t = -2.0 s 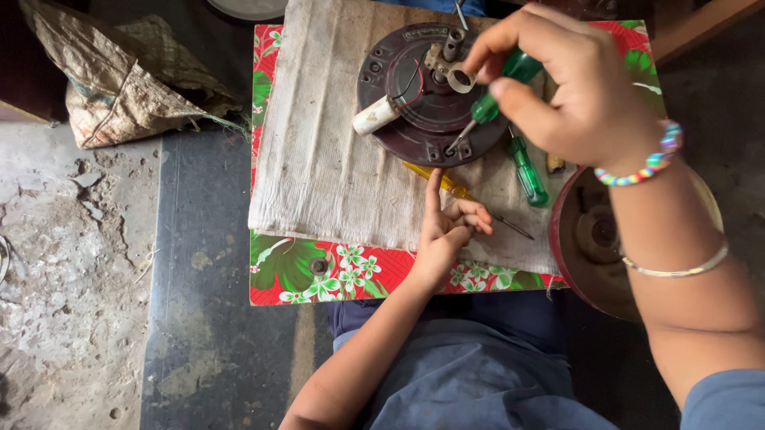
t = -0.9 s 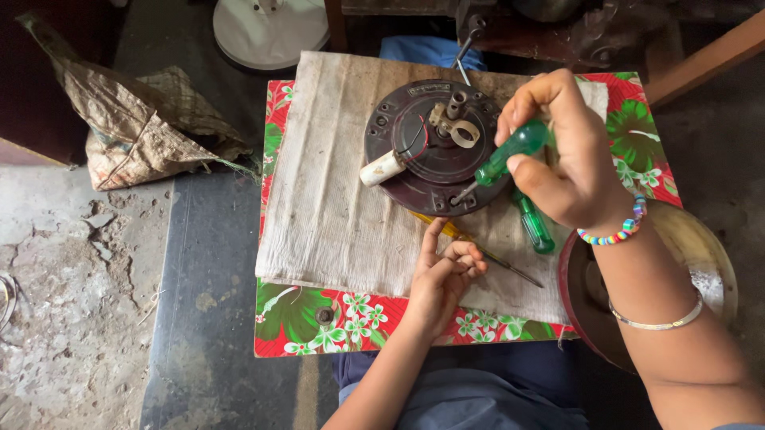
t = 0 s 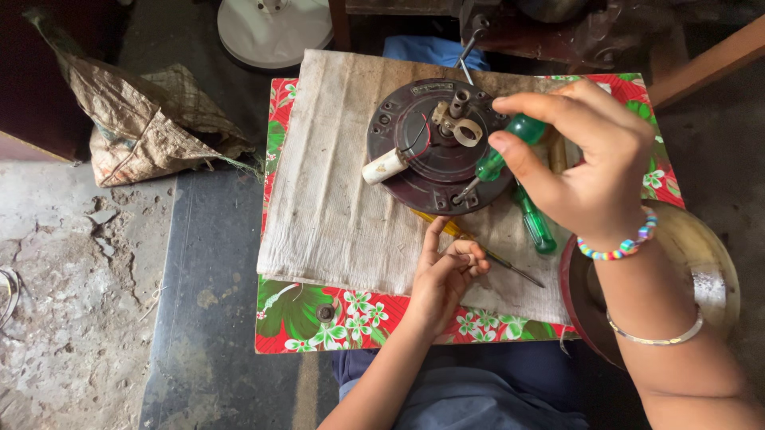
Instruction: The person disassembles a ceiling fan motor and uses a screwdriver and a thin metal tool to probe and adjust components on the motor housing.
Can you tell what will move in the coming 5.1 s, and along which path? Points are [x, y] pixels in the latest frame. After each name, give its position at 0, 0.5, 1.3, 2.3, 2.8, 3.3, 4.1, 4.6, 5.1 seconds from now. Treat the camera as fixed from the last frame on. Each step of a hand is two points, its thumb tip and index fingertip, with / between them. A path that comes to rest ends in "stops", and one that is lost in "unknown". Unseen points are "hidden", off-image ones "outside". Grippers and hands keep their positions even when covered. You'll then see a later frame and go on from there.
short green-handled screwdriver: [494, 162] [520, 176] [517, 172] [521, 193] [512, 187] [473, 212] [479, 202] [495, 237] [515, 198]
right hand: [503, 137]/[516, 106] [547, 145]/[543, 78] [526, 117]/[531, 104] [560, 147]/[523, 147] [515, 107]/[535, 94] [522, 148]/[523, 118] [522, 103]/[531, 111] [571, 189]/[541, 176] [551, 124]/[566, 104]

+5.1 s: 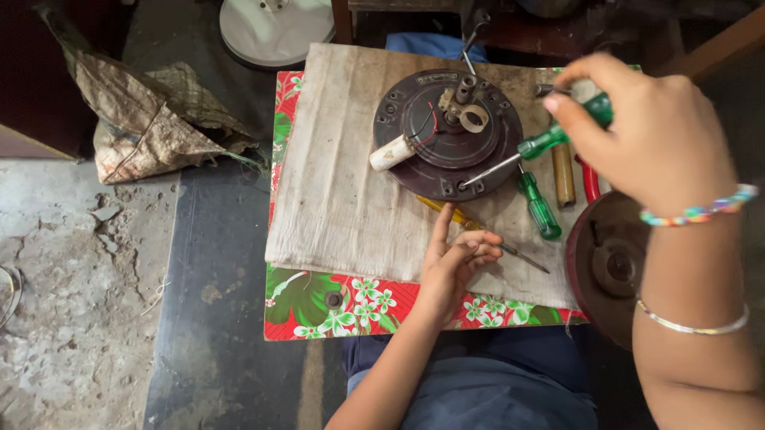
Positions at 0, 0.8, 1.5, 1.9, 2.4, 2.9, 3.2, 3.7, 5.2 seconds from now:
maroon ceiling fan motor: [447, 135] [447, 135] [465, 128] [460, 129] [451, 90] [453, 63] [446, 53] [452, 62] [450, 72]
short green-handled screwdriver: [535, 146] [640, 133] [564, 86] stops
left hand: [470, 244]/[452, 202] [415, 252]/[385, 210] [397, 171]/[407, 124] [393, 150]/[390, 123] [396, 94]/[385, 69] [392, 47]/[385, 39] [386, 48]/[375, 62] [393, 72]/[375, 86] [401, 75]/[381, 81]
right hand: [556, 104]/[569, 84] [685, 110]/[666, 110] [521, 150]/[487, 102] [509, 161]/[485, 105] [524, 115]/[486, 81] [516, 68]/[501, 68] [503, 58]/[514, 2] [471, 94]/[479, 48] [472, 111]/[488, 73]

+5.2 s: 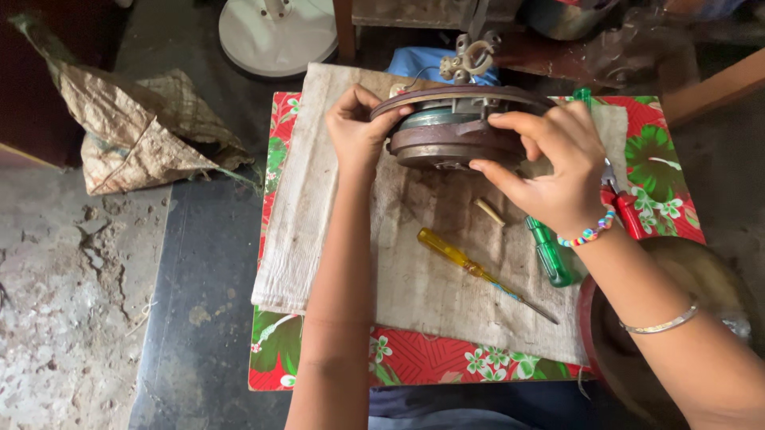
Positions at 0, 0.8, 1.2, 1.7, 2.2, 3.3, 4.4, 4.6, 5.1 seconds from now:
maroon ceiling fan motor: [458, 123] [447, 163] [436, 199] [433, 199] [427, 203] [432, 196] [421, 207] [426, 209] [446, 203]
left hand: [403, 104]/[381, 111] [395, 150]/[384, 132] [372, 202]/[391, 130] [367, 210]/[384, 126] [365, 214]/[368, 124] [360, 210]/[358, 128] [412, 182]/[402, 158] [418, 180]/[405, 148] [443, 188]/[434, 148]
right hand: [480, 158]/[501, 122] [471, 221]/[456, 221] [464, 290]/[435, 292] [550, 103]/[548, 109] [464, 169]/[444, 148] [489, 171]/[484, 163] [434, 192]/[432, 165] [426, 197]/[426, 169] [459, 191]/[442, 174]

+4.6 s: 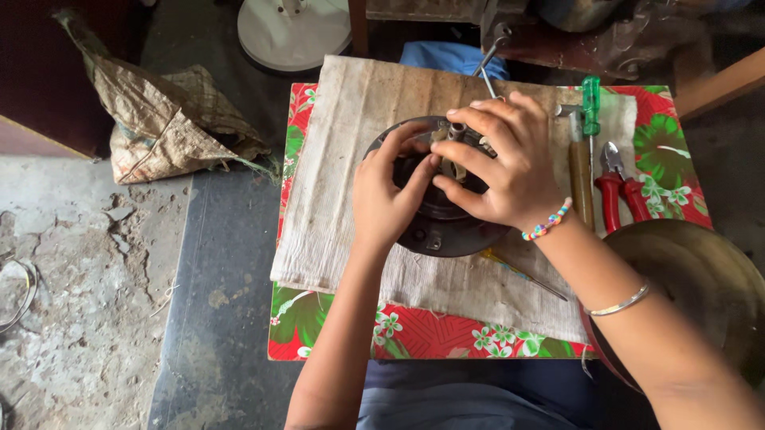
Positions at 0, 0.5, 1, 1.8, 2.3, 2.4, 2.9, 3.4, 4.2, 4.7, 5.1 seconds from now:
maroon ceiling fan motor: [440, 188] [459, 183] [477, 180] [478, 161] [481, 158] [485, 156] [481, 163] [485, 160] [484, 162] [475, 161] [468, 167]
yellow-handled screwdriver: [495, 257] [495, 257] [495, 257] [495, 257] [489, 255] [490, 254] [592, 254] [565, 242] [562, 247] [548, 244] [559, 246]
left hand: [433, 160]/[421, 130] [456, 169]/[449, 131] [467, 180]/[460, 134] [490, 139]/[472, 105] [501, 139]/[494, 105] [497, 145]/[500, 110] [491, 168]/[500, 121] [494, 157]/[501, 117] [495, 155]/[500, 118] [483, 154]/[486, 117] [479, 161]/[484, 122]
right hand: [440, 176]/[441, 149] [471, 171]/[456, 152] [579, 97]/[583, 77] [567, 148]/[570, 144] [495, 278]/[490, 257] [497, 272]/[497, 258] [545, 223]/[569, 224] [535, 219]/[534, 210] [527, 218]/[525, 211] [521, 209]/[519, 203] [521, 202]/[523, 195]

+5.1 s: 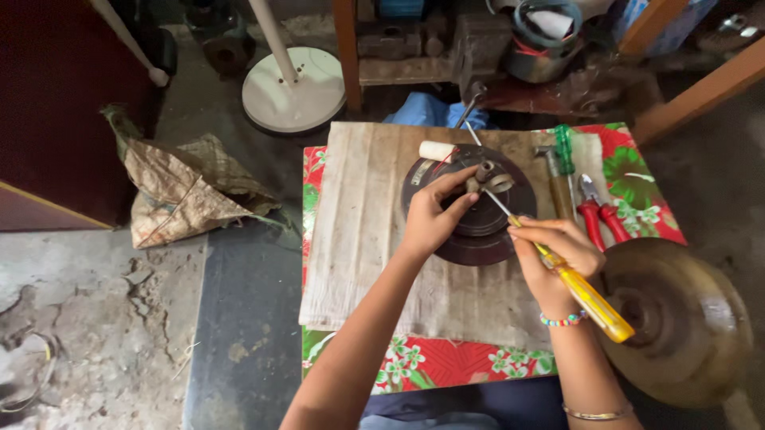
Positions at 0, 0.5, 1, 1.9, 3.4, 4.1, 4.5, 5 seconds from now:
maroon ceiling fan motor: [469, 204] [473, 198] [470, 198] [478, 213] stops
yellow-handled screwdriver: [557, 262] [555, 264] [548, 272] [573, 277] [552, 286] [558, 282] [561, 274] [579, 264]
left hand: [477, 198]/[478, 167] [477, 192]/[477, 163] [473, 194]/[472, 169] [464, 188]/[469, 179] [474, 188]/[472, 174] [474, 189]/[473, 176] [472, 189]/[471, 176] [482, 195]/[476, 176]
right hand: [518, 230]/[520, 225] [519, 234]/[518, 228] [512, 241]/[514, 236] [522, 248]/[522, 244] [515, 252]/[516, 241] [525, 249]/[517, 239] [528, 249]/[518, 246] [543, 246]/[532, 244]

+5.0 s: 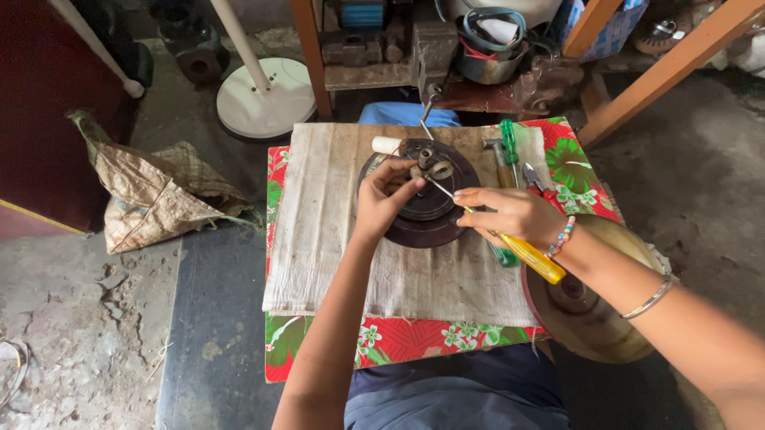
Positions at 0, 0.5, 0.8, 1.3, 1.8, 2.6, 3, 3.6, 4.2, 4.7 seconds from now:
yellow-handled screwdriver: [496, 231] [481, 238] [476, 238] [482, 238] [481, 235] [483, 235] [472, 242] [469, 246] [460, 245] [461, 246]
left hand: [422, 180]/[418, 164] [449, 185]/[458, 201] [442, 183]/[452, 208] [441, 180]/[446, 211] [404, 119]/[408, 118] [423, 149]/[424, 145] stops
right hand: [476, 222]/[463, 220] [461, 215]/[455, 207] [452, 220]/[480, 169] [497, 239]/[466, 238] [485, 237]/[461, 239] [482, 245]/[463, 237] [481, 247]/[454, 240] [474, 253]/[450, 246] [467, 254]/[443, 244] [467, 254]/[444, 243]

